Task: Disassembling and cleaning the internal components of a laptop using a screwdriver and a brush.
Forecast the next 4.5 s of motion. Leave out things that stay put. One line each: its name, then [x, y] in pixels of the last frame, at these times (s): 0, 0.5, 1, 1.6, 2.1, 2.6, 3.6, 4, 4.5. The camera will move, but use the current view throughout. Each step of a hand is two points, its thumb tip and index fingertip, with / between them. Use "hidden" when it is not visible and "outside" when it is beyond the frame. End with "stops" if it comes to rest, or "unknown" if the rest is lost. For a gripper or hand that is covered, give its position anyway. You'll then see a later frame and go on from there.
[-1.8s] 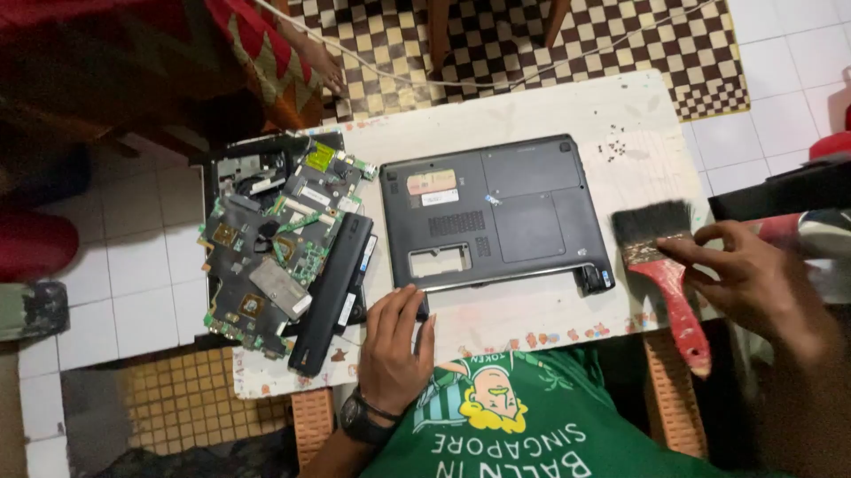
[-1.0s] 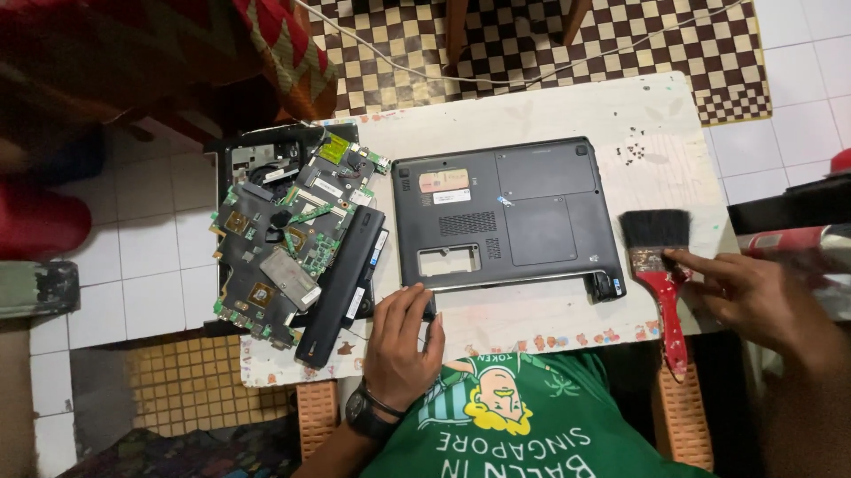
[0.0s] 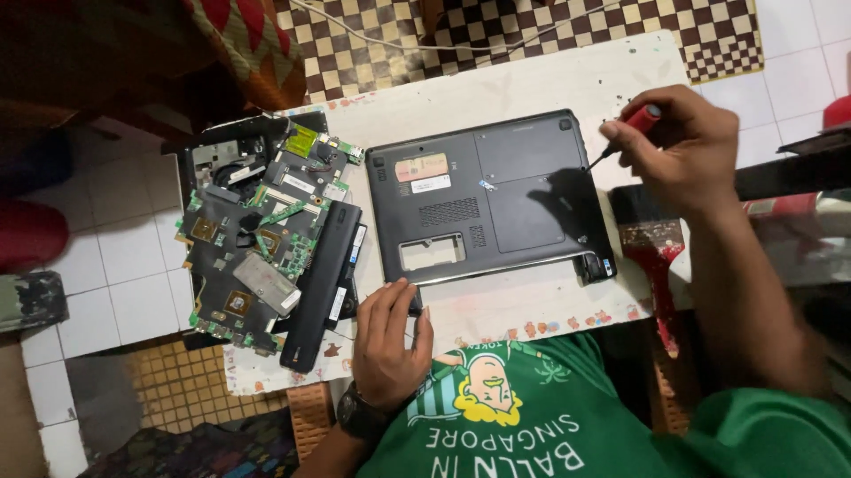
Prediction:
red-handled screwdriver: [628, 133] [583, 143] [577, 146] [572, 148] [572, 148] [569, 151] [565, 159] [559, 162] [563, 155]
right hand: [605, 126]/[623, 117] [564, 144]/[579, 129] [556, 144]/[571, 130] [558, 131]/[565, 131] [564, 132]/[567, 125] [565, 132]/[559, 120] [554, 127]/[565, 116] [561, 130]/[560, 118] [565, 141]/[557, 125]

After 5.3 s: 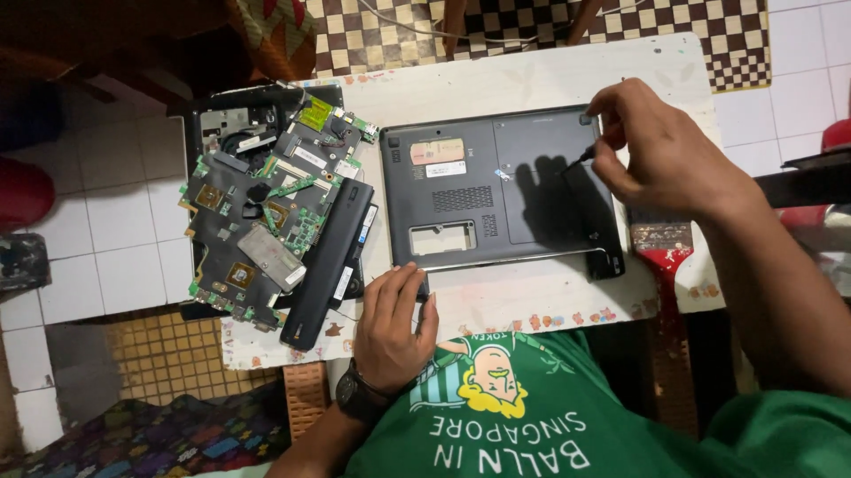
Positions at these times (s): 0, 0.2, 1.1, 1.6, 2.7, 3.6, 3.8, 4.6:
red-handled screwdriver: [592, 150] [601, 147] [595, 142] [598, 147] [538, 148] [537, 148] [536, 150] [528, 152]
left hand: [430, 295]/[423, 273] [430, 295]/[423, 272] [522, 279]/[508, 240] [569, 181]/[562, 152] [581, 288]/[558, 203] [580, 287]/[559, 205] [581, 286]/[558, 204] [571, 288]/[556, 210]
right hand: [596, 147]/[596, 114] [587, 133]/[604, 103] [594, 145]/[598, 122] [590, 140]/[594, 102] [525, 135]/[542, 128] [525, 140]/[542, 132] [524, 140]/[539, 131] [514, 139]/[526, 140]

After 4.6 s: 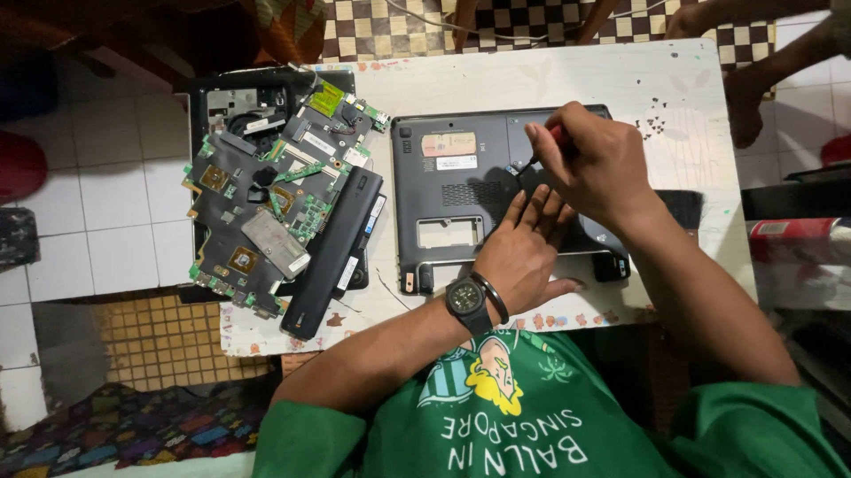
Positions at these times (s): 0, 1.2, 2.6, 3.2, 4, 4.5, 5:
left hand: [577, 288]/[566, 210] [584, 284]/[572, 203] [555, 229]/[544, 213] [522, 187]/[521, 174] [525, 172]/[533, 173] [534, 170]/[535, 163] [530, 173]/[527, 161]
right hand: [532, 135]/[543, 136] [528, 122]/[550, 146] [529, 137]/[549, 155] [511, 125]/[525, 131] [493, 146]/[558, 156] [526, 133]/[556, 128] [540, 142]/[547, 129]

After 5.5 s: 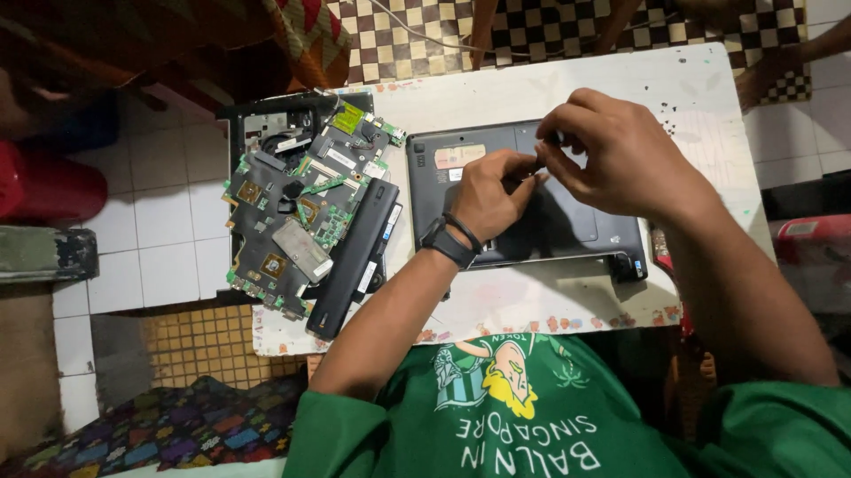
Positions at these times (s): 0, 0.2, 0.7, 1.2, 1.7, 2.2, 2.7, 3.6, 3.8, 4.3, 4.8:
red-handled screwdriver: [541, 159] [549, 154] [546, 159] [549, 156] [543, 157] [541, 153] [543, 153] [550, 149] [544, 154] [619, 130] [636, 117]
left hand: [542, 176]/[539, 162] [546, 174]/[538, 172] [549, 175]/[538, 172] [540, 174]/[537, 170] [543, 172]/[535, 167] [541, 174]/[537, 158] [545, 174]/[531, 174] [539, 175]/[537, 167] [539, 172]/[536, 165] [561, 196]/[543, 166] [555, 195]/[544, 177]
right hand: [541, 152]/[542, 138] [535, 142]/[562, 134] [541, 149]/[557, 145] [545, 144]/[548, 128] [542, 150]/[545, 137] [545, 141]/[539, 126] [547, 153]/[526, 107] [537, 158]/[553, 124] [551, 157]/[527, 129] [627, 118]/[636, 88] [647, 97]/[652, 69]

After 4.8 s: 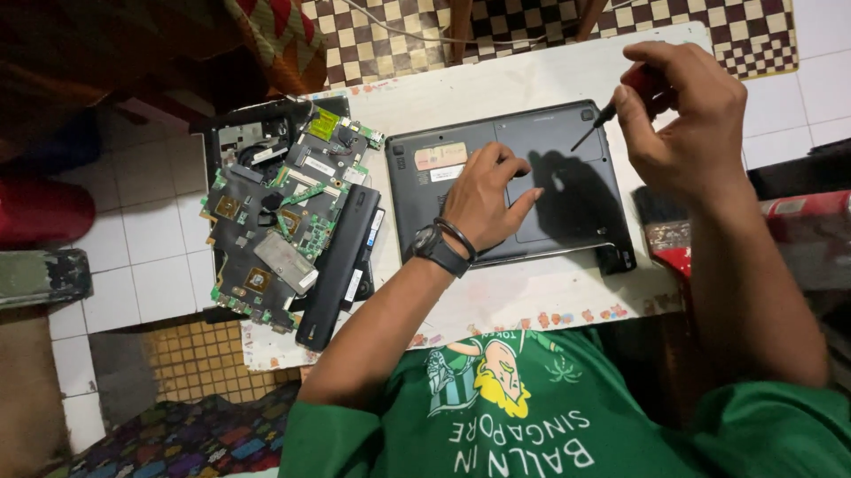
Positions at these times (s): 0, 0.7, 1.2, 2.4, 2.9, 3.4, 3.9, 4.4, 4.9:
red-handled screwdriver: [613, 108] [600, 131] [597, 133] [582, 138] [592, 137] [590, 136] [587, 139] stops
left hand: [539, 190]/[527, 172] [544, 201]/[525, 180] [544, 200]/[525, 179] [542, 198]/[524, 180] [541, 198]/[528, 175] [541, 199]/[527, 168] [541, 198]/[526, 169] [521, 197]/[520, 172] [510, 192]/[517, 171]
right hand: [623, 87]/[626, 58] [603, 114]/[605, 90] [603, 114]/[604, 92] [584, 122]/[575, 95] [593, 122]/[595, 81] [596, 116]/[597, 89] [588, 126]/[591, 94] [587, 129]/[591, 105] [589, 135]/[586, 103]

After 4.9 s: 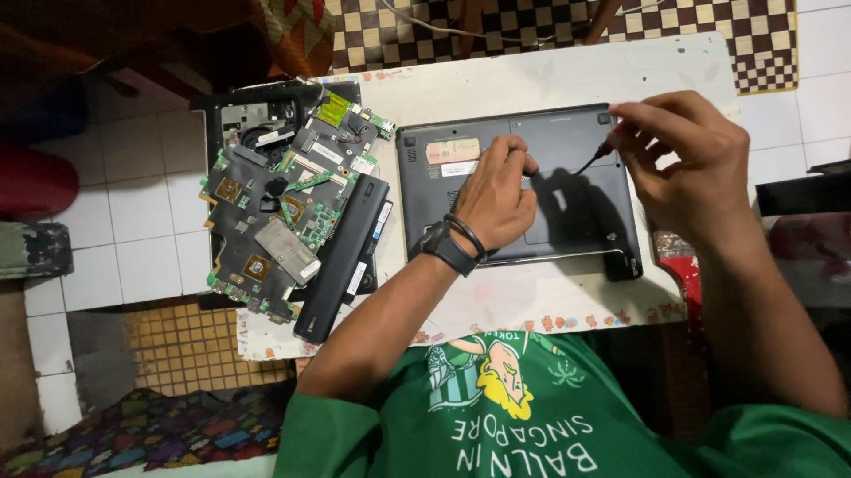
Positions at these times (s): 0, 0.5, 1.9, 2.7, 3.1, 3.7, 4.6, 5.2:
red-handled screwdriver: [608, 146] [609, 149] [708, 159] [661, 188] [643, 199] hidden hidden hidden
black laptop access panel cover: [553, 211] [553, 211] [561, 204] [560, 191] [562, 194] [551, 157] [507, 150] [506, 147]
left hand: [521, 192]/[530, 171] [523, 194]/[523, 184] [535, 173]/[539, 162] [532, 162]/[532, 156] [534, 160]/[533, 153] [562, 202]/[551, 129] [483, 130]/[534, 128] [479, 127]/[530, 121]
right hand: [612, 139]/[613, 106] [609, 131]/[618, 108] [764, 103]/[759, 87] [650, 153]/[623, 160] [604, 195]/[606, 200] [557, 199]/[561, 189] [649, 282]/[712, 276] [671, 280]/[722, 268]

